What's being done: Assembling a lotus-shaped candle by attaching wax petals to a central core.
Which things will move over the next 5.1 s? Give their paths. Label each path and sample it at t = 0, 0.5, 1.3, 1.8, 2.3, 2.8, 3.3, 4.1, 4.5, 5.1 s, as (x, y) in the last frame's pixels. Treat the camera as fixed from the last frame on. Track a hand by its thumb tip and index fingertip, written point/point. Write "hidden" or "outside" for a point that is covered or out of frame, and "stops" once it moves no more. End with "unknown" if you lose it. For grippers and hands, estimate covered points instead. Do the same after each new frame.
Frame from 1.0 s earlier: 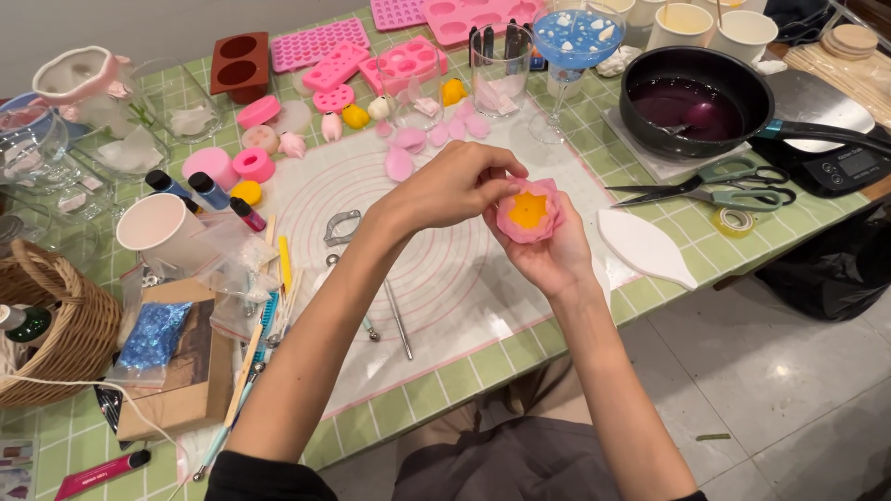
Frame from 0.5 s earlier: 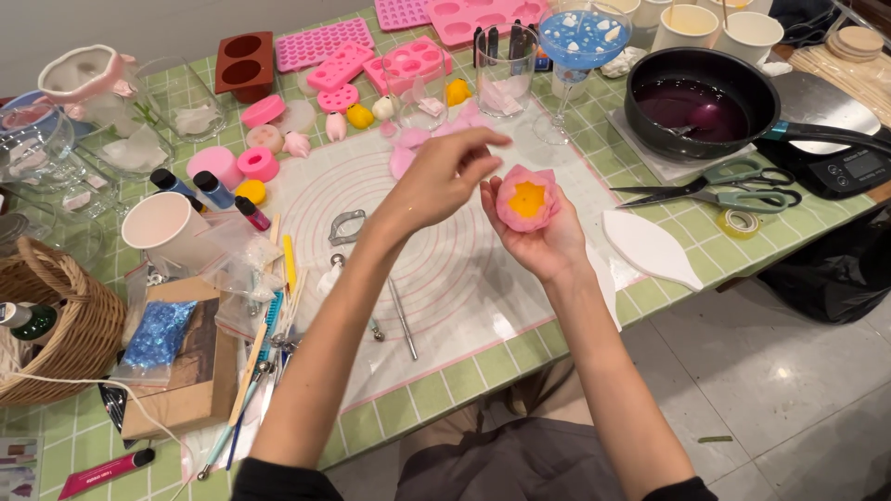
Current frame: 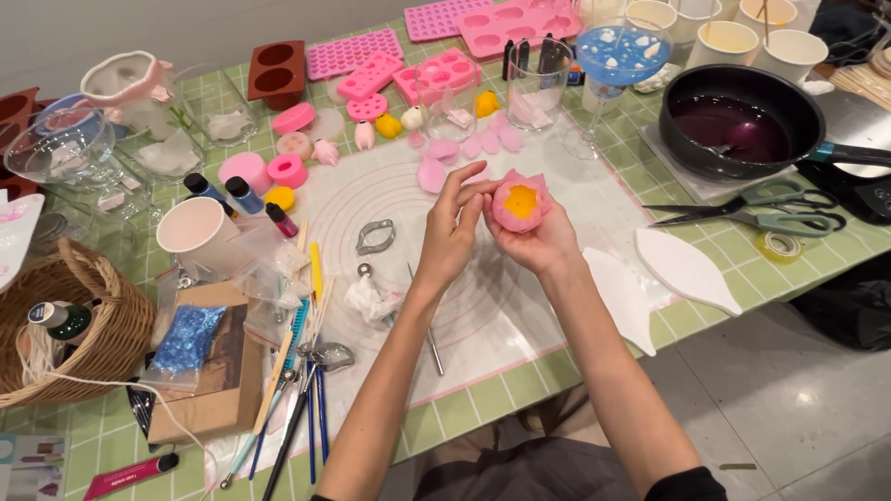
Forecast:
pink wax lotus candle with yellow core: (521, 202) (502, 207) (494, 217) (491, 213) (505, 203) (509, 205) (510, 199) (502, 222) stops
left hand: (479, 196)/(484, 165) (466, 193)/(470, 177) (475, 189)/(475, 183) (468, 186)/(468, 182) (464, 231)/(454, 172) (501, 238)/(458, 168) (499, 232)/(456, 169) (476, 205)/(482, 189) (474, 206)/(480, 196) (475, 206)/(479, 197)
right hand: (535, 181)/(511, 177) (512, 186)/(489, 183) (506, 193)/(480, 188) (505, 196)/(478, 186) (523, 189)/(496, 179) (522, 189)/(487, 184) (533, 181)/(487, 186) (516, 194)/(483, 202) stops

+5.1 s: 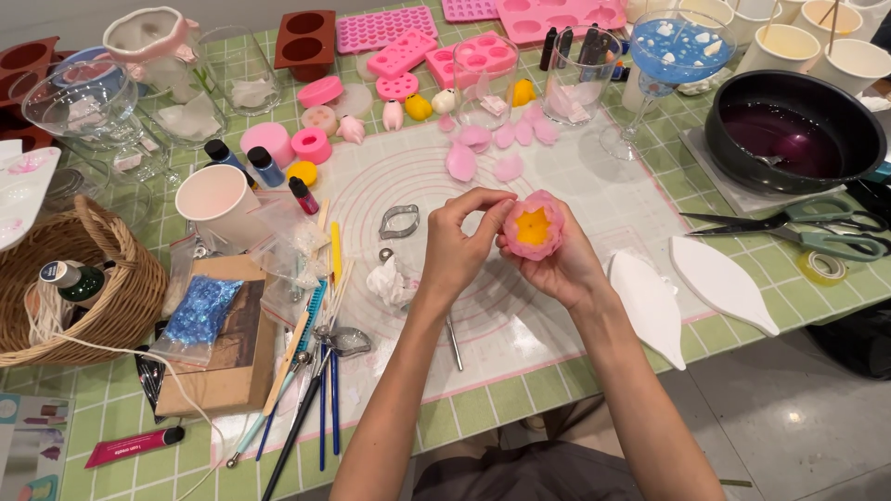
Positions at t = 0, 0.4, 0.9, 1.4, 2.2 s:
pink wax lotus candle with yellow core: (533, 227) (539, 225) (573, 221) stops
left hand: (506, 206)/(511, 197) (505, 201)/(508, 180) (515, 207)/(524, 180) (523, 215)/(526, 182) (517, 214)/(518, 184)
right hand: (549, 194)/(513, 207) (551, 197)/(514, 204) (571, 204)/(551, 195) (576, 202)/(556, 193) (573, 200)/(548, 194)

